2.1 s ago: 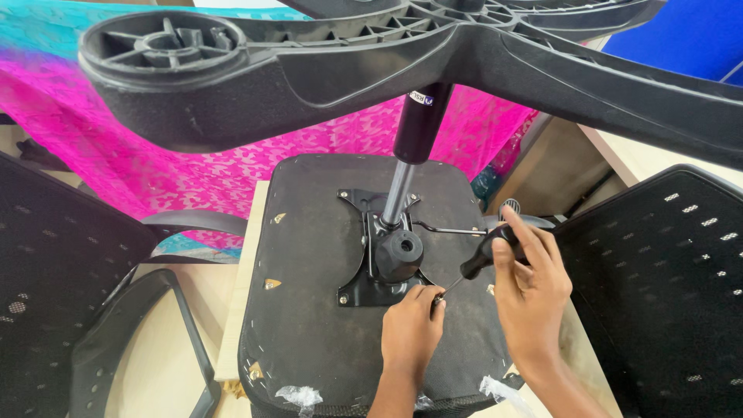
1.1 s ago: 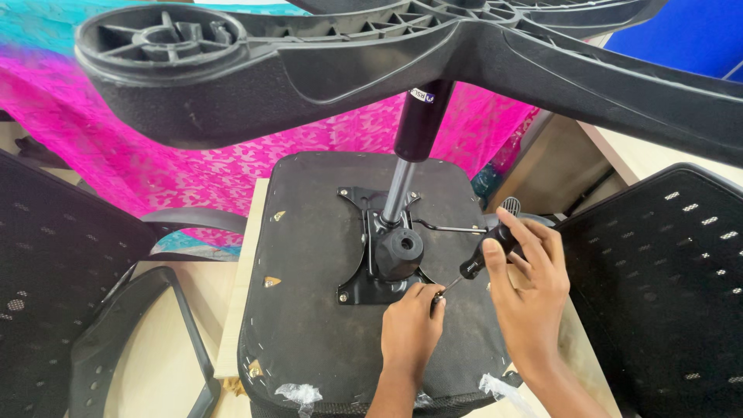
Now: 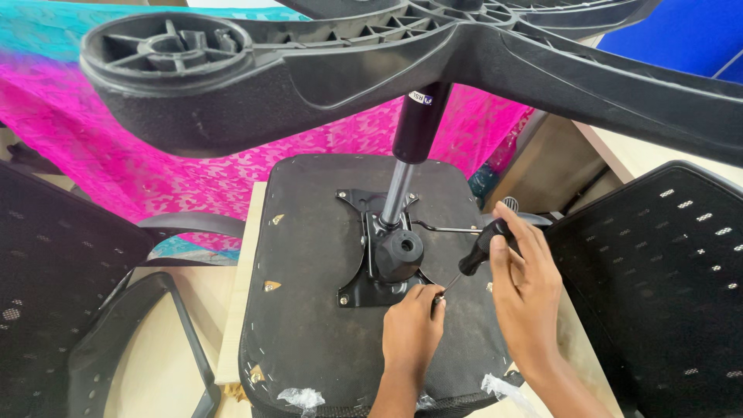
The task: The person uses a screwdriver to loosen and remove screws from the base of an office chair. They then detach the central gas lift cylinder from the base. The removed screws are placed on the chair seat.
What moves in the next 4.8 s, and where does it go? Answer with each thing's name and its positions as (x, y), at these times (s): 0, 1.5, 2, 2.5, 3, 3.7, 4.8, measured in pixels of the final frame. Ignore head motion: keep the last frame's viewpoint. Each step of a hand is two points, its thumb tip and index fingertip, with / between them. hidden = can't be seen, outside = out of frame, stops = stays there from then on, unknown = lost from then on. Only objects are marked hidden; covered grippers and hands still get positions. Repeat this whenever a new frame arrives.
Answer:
black-handled screwdriver: (475, 259) (505, 263) (491, 262) (426, 265) (382, 265) (366, 260) (358, 254)
silver screw: (439, 298) (431, 290) (413, 315) (397, 302) (397, 302) hidden hidden
left hand: (443, 301)/(439, 291) (438, 292)/(433, 286) (412, 319)/(411, 312) (352, 292)/(346, 291) (348, 295)/(339, 293) stops
right hand: (495, 242)/(499, 211) (539, 247)/(546, 218) (520, 245)/(526, 217) (447, 253)/(453, 226) (396, 248)/(399, 222) (366, 246)/(367, 222) (334, 252)/(344, 219)

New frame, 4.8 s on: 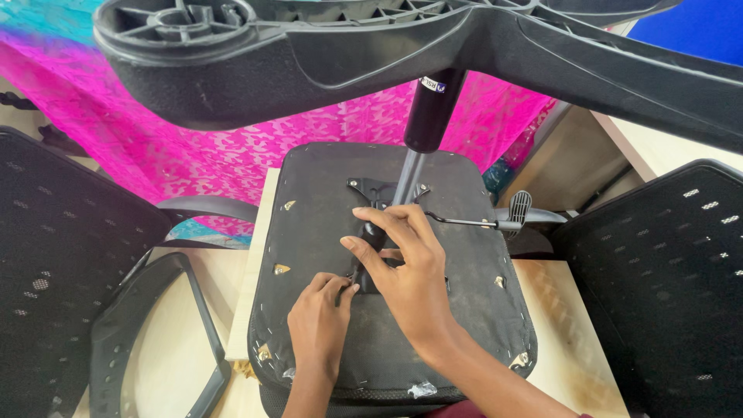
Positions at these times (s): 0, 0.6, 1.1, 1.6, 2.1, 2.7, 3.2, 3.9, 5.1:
left hand: (353, 285)/(347, 287) (353, 285)/(346, 287) (353, 287)/(346, 288) (362, 285)/(345, 276) (356, 273)/(339, 240) (368, 265)/(352, 237) (368, 272)/(354, 225) (375, 266)/(356, 222) (376, 264)/(357, 228)
right hand: (344, 243)/(355, 211) (344, 243)/(351, 212) (350, 250)/(346, 210) (364, 245)/(359, 211) (367, 240)/(358, 209) (353, 250)/(359, 207) (359, 253)/(368, 205) (371, 237)/(372, 197) (370, 244)/(367, 203)

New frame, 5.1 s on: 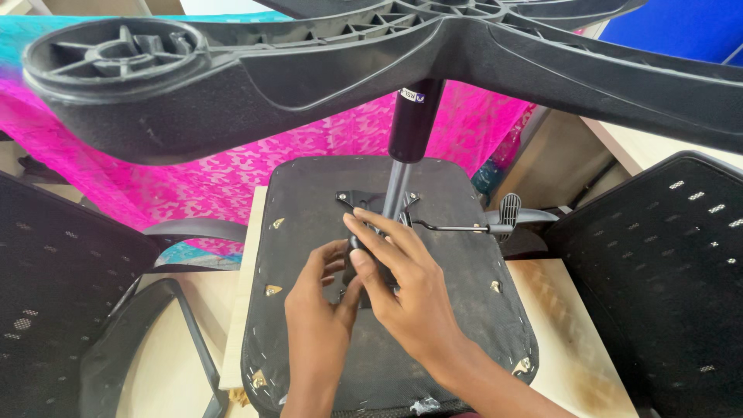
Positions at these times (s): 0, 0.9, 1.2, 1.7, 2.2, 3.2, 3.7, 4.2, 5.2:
left hand: (365, 277)/(343, 241) (363, 279)/(345, 243) (360, 280)/(335, 250) (357, 282)/(334, 247) (357, 280)/(339, 234) (364, 283)/(337, 227) (360, 286)/(350, 243) (363, 277)/(349, 235) (365, 275)/(347, 233)
right hand: (355, 258)/(349, 218) (347, 257)/(350, 219) (337, 271)/(340, 228) (340, 263)/(337, 224) (358, 256)/(346, 217) (352, 265)/(353, 225) (351, 264)/(354, 223) (364, 253)/(357, 210) (361, 248)/(351, 211)

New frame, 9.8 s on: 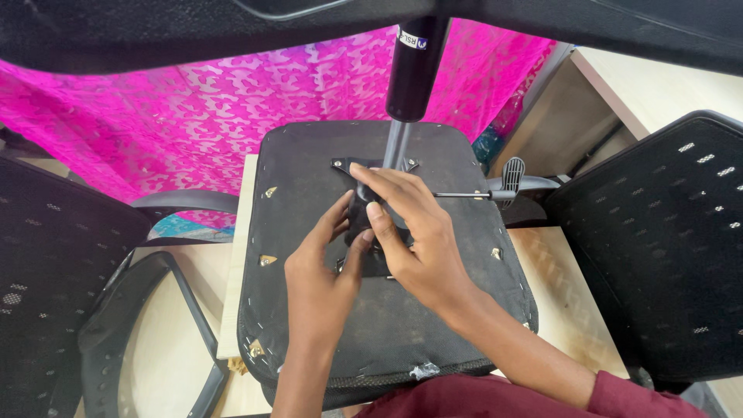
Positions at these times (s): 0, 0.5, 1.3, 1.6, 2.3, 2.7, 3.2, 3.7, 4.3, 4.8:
left hand: (370, 237)/(345, 192) (370, 236)/(347, 190) (371, 240)/(341, 201) (370, 240)/(345, 200) (377, 246)/(343, 195) (369, 245)/(344, 199) (380, 240)/(348, 204) (380, 238)/(347, 198) (379, 232)/(353, 190) (376, 223)/(349, 186)
right hand: (368, 209)/(357, 168) (363, 211)/(351, 174) (346, 229)/(342, 187) (366, 216)/(356, 177) (356, 221)/(352, 179) (352, 229)/(348, 189) (350, 232)/(352, 176) (356, 227)/(356, 174) (363, 215)/(361, 164) (368, 211)/(366, 161)

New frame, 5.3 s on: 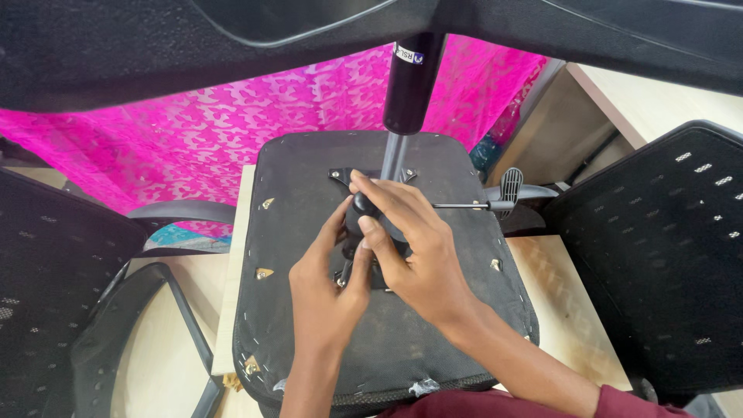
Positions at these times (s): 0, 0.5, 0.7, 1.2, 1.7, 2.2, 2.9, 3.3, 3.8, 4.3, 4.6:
left hand: (371, 239)/(347, 197) (371, 243)/(348, 201) (368, 241)/(338, 215) (370, 241)/(335, 215) (377, 242)/(344, 217) (375, 242)/(341, 207) (372, 236)/(347, 199) stops
right hand: (359, 223)/(355, 173) (358, 230)/(354, 178) (350, 238)/(348, 183) (346, 241)/(352, 181) (345, 248)/(343, 194) (348, 240)/(346, 190) (368, 217)/(364, 163) (362, 223)/(355, 168) (365, 220)/(354, 177) (366, 219)/(360, 169) (360, 228)/(356, 173)

